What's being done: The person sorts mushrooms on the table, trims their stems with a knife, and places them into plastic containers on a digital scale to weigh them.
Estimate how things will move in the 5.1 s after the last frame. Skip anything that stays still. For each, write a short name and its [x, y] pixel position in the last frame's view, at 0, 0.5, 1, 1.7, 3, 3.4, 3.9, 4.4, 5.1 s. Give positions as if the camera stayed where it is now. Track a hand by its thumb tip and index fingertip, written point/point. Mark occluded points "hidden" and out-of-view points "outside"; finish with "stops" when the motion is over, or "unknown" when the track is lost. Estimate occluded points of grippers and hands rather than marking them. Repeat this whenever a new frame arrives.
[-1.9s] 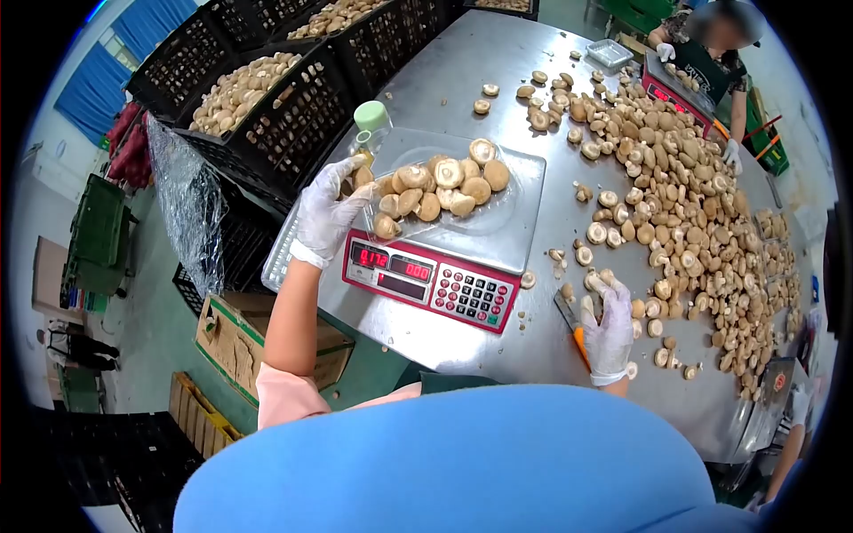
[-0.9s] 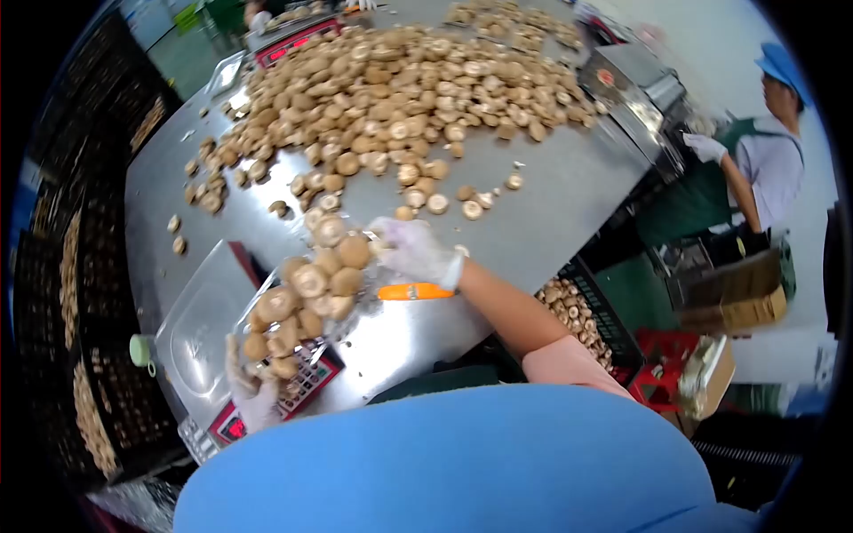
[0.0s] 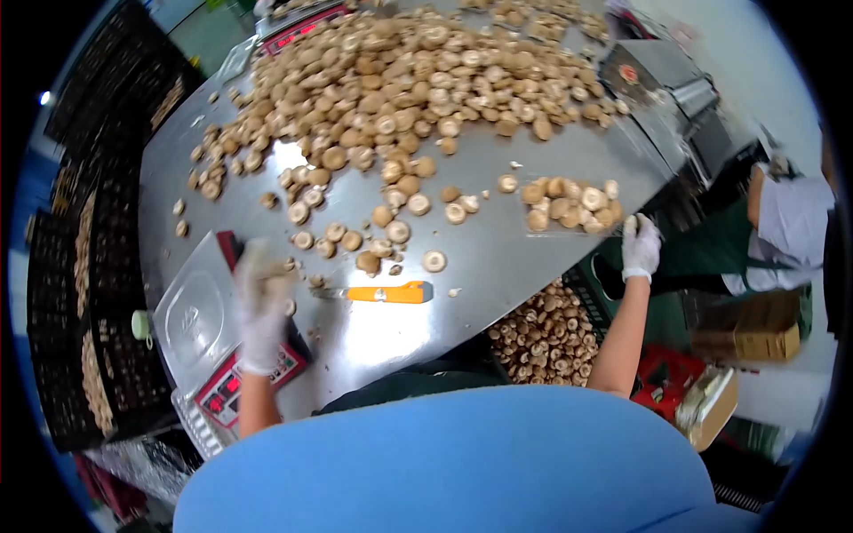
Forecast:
clear plastic tray: [203, 426] [203, 426] [203, 426] [195, 414] [171, 409] [186, 347] [192, 327] stops
handful of brown mushrooms: hidden hidden hidden hidden hidden hidden hidden [384, 216] [367, 219]
small bunch of mushrooms: hidden hidden hidden hidden [468, 201] [431, 198] [395, 174] [473, 209] [439, 153]
left hand: [279, 288]/[264, 253] [191, 400]/[189, 398] [200, 405]/[210, 417] [205, 408]/[205, 410] [209, 369]/[198, 363] [207, 369]/[193, 360] [272, 288]/[262, 266] [399, 232]/[406, 218] [370, 223]/[375, 217]
right hand: [627, 219]/[634, 216] [458, 223]/[460, 209] [453, 215]/[452, 201] [460, 221]/[457, 208] [482, 207]/[481, 192] [431, 201]/[430, 182] [402, 195]/[384, 186] [502, 197]/[475, 197] [430, 161]/[428, 145]

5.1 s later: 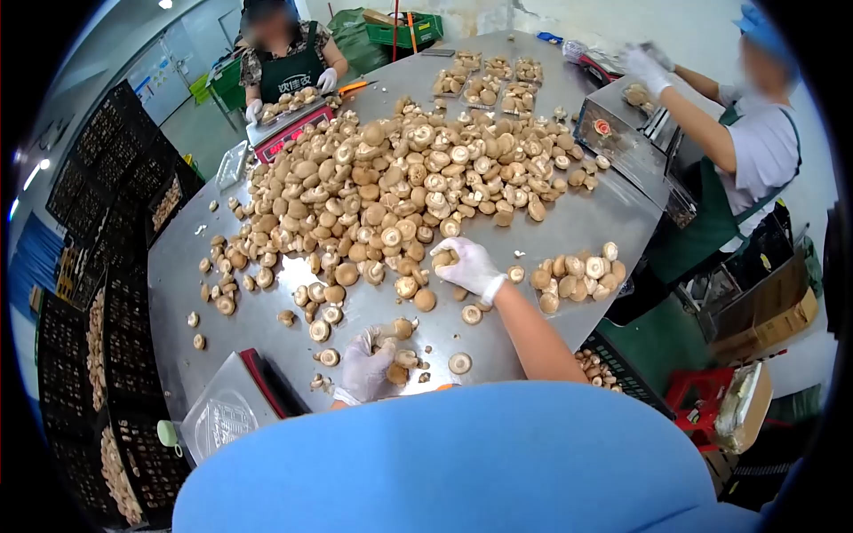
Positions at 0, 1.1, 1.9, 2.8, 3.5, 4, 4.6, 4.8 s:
handful of brown mushrooms: [388, 336] [378, 419] [217, 455] stops
small bunch of mushrooms: [445, 261] [376, 393] [446, 362] [452, 346] [388, 383] [293, 429] [223, 446] [223, 446]
left hand: [393, 341]/[396, 334] [372, 425]/[373, 402] [328, 423]/[310, 403] [356, 376]/[378, 371] [398, 395]/[389, 363] [300, 436]/[285, 414] [301, 359]/[288, 338] [335, 323]/[333, 307]
right hand: [438, 270]/[434, 254] [394, 416]/[373, 383] [439, 370]/[432, 346] [459, 326]/[443, 330] [452, 321]/[454, 303] [447, 321]/[444, 310] [438, 311]/[436, 303] [439, 309]/[439, 301]

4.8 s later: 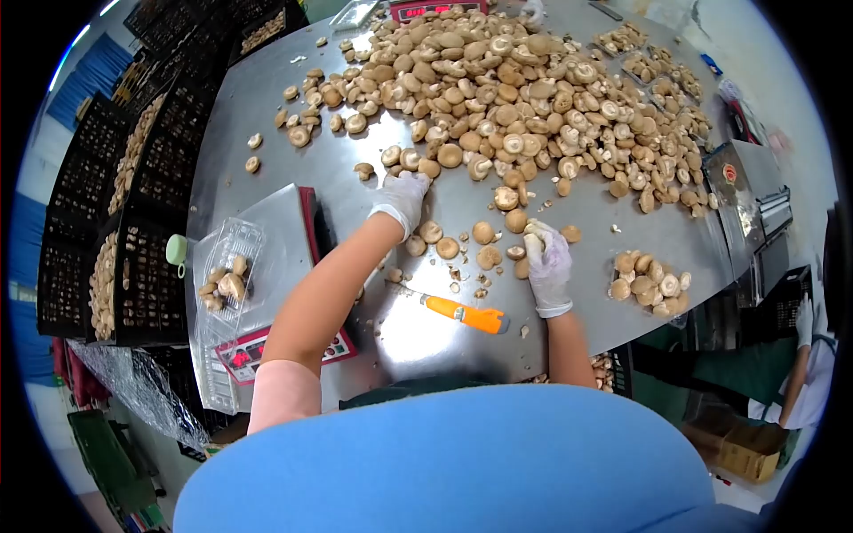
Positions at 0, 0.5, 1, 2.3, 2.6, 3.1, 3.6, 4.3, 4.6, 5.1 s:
clear plastic tray: [231, 276] [231, 276] [231, 276] [231, 276] [231, 276] [231, 276] [231, 276] [222, 295] [231, 298] [234, 278]
handful of brown mushrooms: hidden [432, 138] [527, 147] [570, 221] [559, 222] [566, 221] [493, 248] [211, 268] [232, 274] [253, 256]
handful of brown mushrooms: hidden hidden [413, 141] [512, 129] [537, 142] [515, 145] [383, 249] [214, 303] [227, 305] [227, 293]
left hand: [414, 199]/[419, 183] [450, 238]/[461, 229] [413, 162]/[421, 127] [531, 160]/[526, 123] [548, 158]/[551, 116] [524, 131]/[528, 119] [343, 219]/[393, 210] [225, 317]/[200, 284] [233, 315]/[197, 282] [246, 303]/[211, 268]
right hand: [528, 238]/[532, 230] [454, 163]/[430, 142] [523, 144]/[519, 133] [585, 209]/[578, 187] [572, 212]/[565, 191] [584, 211]/[573, 189] [511, 222]/[476, 209] [209, 276]/[195, 260] [217, 279]/[216, 257] [248, 220]/[241, 193]

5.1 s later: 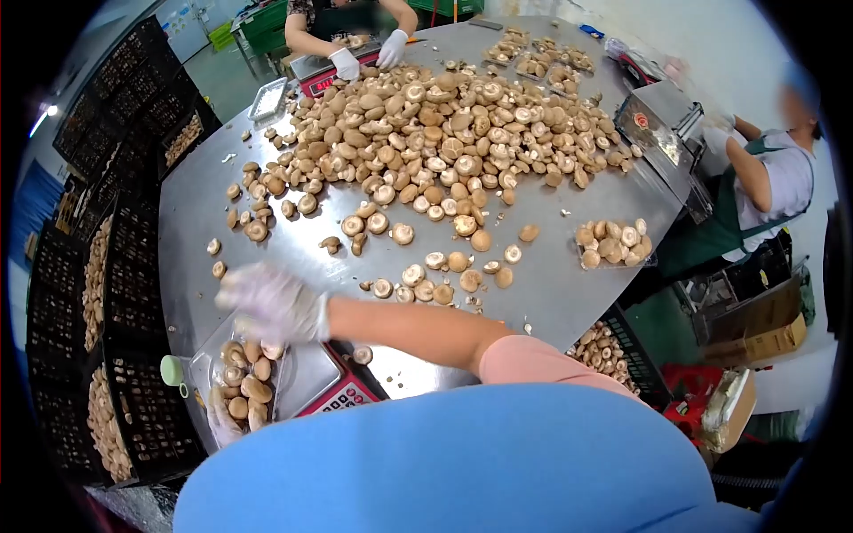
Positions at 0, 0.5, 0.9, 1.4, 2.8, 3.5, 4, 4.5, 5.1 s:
clear plastic tray: [245, 380] [247, 369] [248, 358] [254, 383] [254, 383] [248, 387] [252, 370] [250, 378] [229, 410]
few brown mushrooms: hidden [404, 187] [365, 190] [339, 298] [227, 346] [527, 342] hidden hidden hidden
few large brown mushrooms: hidden hidden hidden hidden hidden hidden hidden [363, 200] [318, 300]
left hand: [271, 396]/[224, 372] [343, 368]/[303, 336] [309, 369]/[269, 347] [290, 437]/[248, 424] [206, 370]/[195, 351] [274, 384]/[265, 355] [259, 374]/[235, 346] [224, 402]/[188, 381] [210, 442]/[175, 424]
right hand: [248, 316]/[233, 291] [408, 200]/[399, 192] [377, 199]/[370, 197] [352, 315]/[333, 299] [214, 351]/[205, 339] [519, 343]/[520, 347] [461, 256]/[449, 232] [384, 215]/[364, 195] [292, 304]/[280, 297]

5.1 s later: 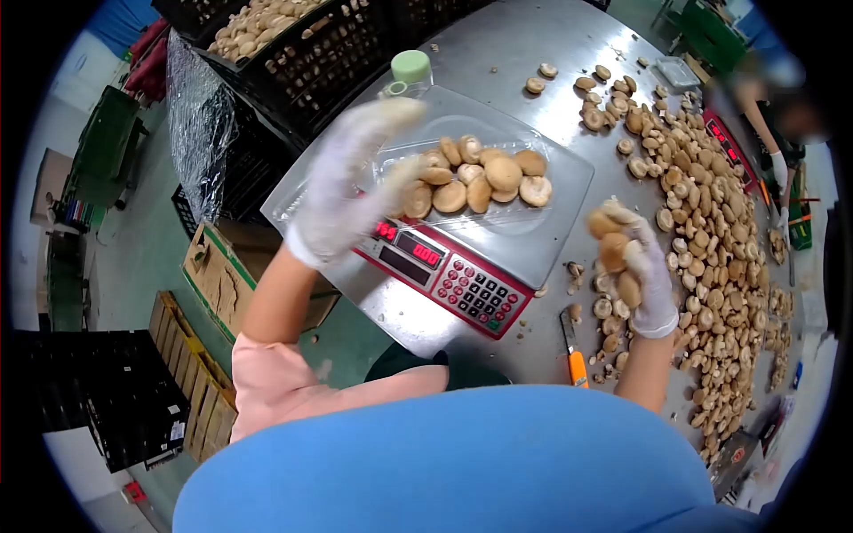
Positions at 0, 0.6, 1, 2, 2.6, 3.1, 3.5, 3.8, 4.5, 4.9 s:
clear plastic tray: [467, 180] [467, 180] [469, 182] [456, 178] [473, 182] [449, 181] [449, 177] [467, 177] [611, 350] [595, 479]
few large brown mushrooms: [614, 249] [568, 196] [535, 190] [521, 184] [521, 184] hidden hidden hidden hidden hidden
left hand: [413, 170]/[419, 110] [532, 142]/[536, 111] [520, 146]/[524, 129] [320, 147]/[337, 126] [381, 195]/[376, 151] [378, 201]/[368, 156] [377, 201]/[369, 160] [378, 200]/[372, 159] [559, 356]/[583, 314] [585, 436]/[612, 414]
right hand: [626, 239]/[610, 208] [569, 179]/[566, 165] [530, 192]/[534, 176] [526, 205]/[549, 165] [552, 196]/[567, 169] [515, 169]/[524, 151] [462, 138]/[471, 132] [558, 145]/[568, 149] [640, 397]/[643, 386] [592, 513]/[592, 510]

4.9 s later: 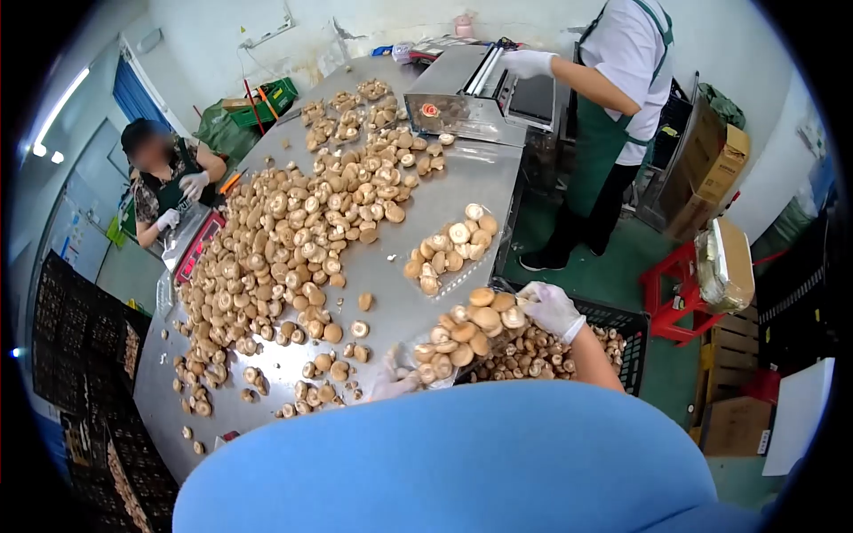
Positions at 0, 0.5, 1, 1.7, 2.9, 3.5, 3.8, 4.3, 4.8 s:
clear plastic tray: [469, 333] [463, 278] [452, 264] stops
clear plastic tray: hidden hidden hidden outside outside [257, 520] stops
handful of brown mushrooms: hidden hidden hidden hidden [309, 383] [335, 346] [388, 328] [339, 324] [306, 326]
small bunch of mushrooms: hidden hidden hidden hidden [276, 415] [273, 417] [284, 406] [305, 361] [256, 387]
left hand: [417, 379]/[397, 349] [406, 297]/[383, 272] [292, 371]/[269, 346] outside outside [294, 427]/[279, 412] [287, 404]/[286, 399] [309, 365]/[310, 350] [256, 375]/[259, 372]
right hand: [518, 303]/[519, 299] [517, 279]/[522, 281] [526, 270]/[529, 264] [408, 335]/[406, 334] [312, 386]/[299, 376] [324, 328]/[317, 340] [373, 308]/[368, 319] [339, 326]/[327, 316] [309, 330]/[300, 322]

